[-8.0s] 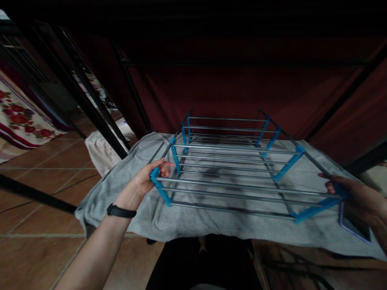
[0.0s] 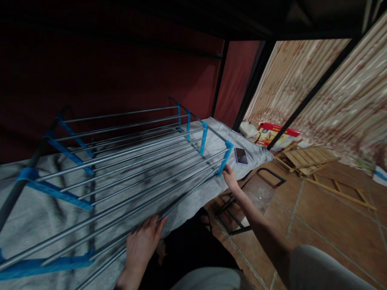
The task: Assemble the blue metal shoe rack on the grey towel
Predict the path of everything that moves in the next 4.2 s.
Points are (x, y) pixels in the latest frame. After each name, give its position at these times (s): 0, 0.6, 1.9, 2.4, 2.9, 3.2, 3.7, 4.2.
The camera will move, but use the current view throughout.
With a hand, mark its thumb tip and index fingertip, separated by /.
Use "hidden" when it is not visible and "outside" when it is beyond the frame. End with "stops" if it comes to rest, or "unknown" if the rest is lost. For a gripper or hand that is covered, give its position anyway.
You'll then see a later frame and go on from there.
left hand: (162, 221)/(158, 222) (162, 219)/(157, 222) (164, 211)/(157, 215) (165, 211)/(163, 212) unknown
right hand: (223, 172)/(220, 166) (222, 173)/(220, 166) (222, 174)/(221, 166) (208, 193)/(203, 185) (119, 259)/(91, 265) (86, 270)/(82, 264) (80, 271)/(84, 263) (81, 269)/(82, 266)

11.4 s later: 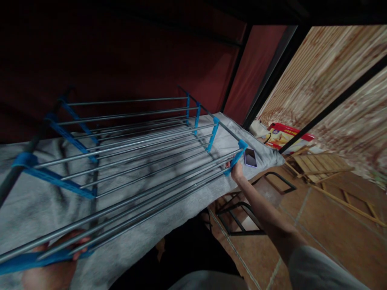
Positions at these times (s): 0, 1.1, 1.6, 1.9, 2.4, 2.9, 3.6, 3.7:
blue and metal shoe rack: hidden (165, 152) (163, 154) (162, 155) (157, 154) (157, 153) (156, 154) (154, 155)
grey metal rod: hidden (178, 197) (173, 198) (169, 198) (170, 199) (169, 200) (168, 203) (168, 203)

